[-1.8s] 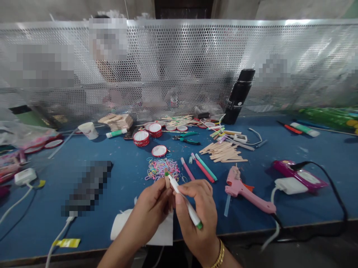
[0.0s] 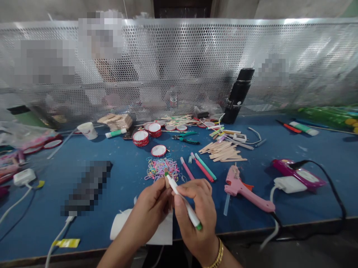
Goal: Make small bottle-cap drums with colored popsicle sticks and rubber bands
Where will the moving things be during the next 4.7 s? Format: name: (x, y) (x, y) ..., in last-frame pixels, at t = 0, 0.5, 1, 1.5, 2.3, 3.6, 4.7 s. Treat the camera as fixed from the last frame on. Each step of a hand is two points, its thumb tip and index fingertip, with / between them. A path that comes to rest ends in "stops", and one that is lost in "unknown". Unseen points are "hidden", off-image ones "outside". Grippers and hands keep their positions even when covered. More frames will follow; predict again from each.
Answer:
white marker with green end: (184, 202) (186, 201) (186, 201) (188, 195) (185, 196) (182, 197) (188, 205)
green-tipped popsicle stick: (168, 185) (168, 185) (168, 184) (167, 188) (167, 194) (167, 192) (170, 190)
left hand: (174, 186)/(175, 197) (173, 186)/(173, 197) (174, 186)/(173, 198) (172, 184)/(173, 196) (172, 187)/(168, 201) (177, 189)/(171, 201) (176, 190)/(173, 199)
right hand: (181, 196)/(177, 195) (182, 195)/(178, 195) (182, 195)/(179, 196) (180, 192)/(174, 188) (177, 196)/(174, 189) (177, 195)/(171, 187) (184, 201)/(176, 189)

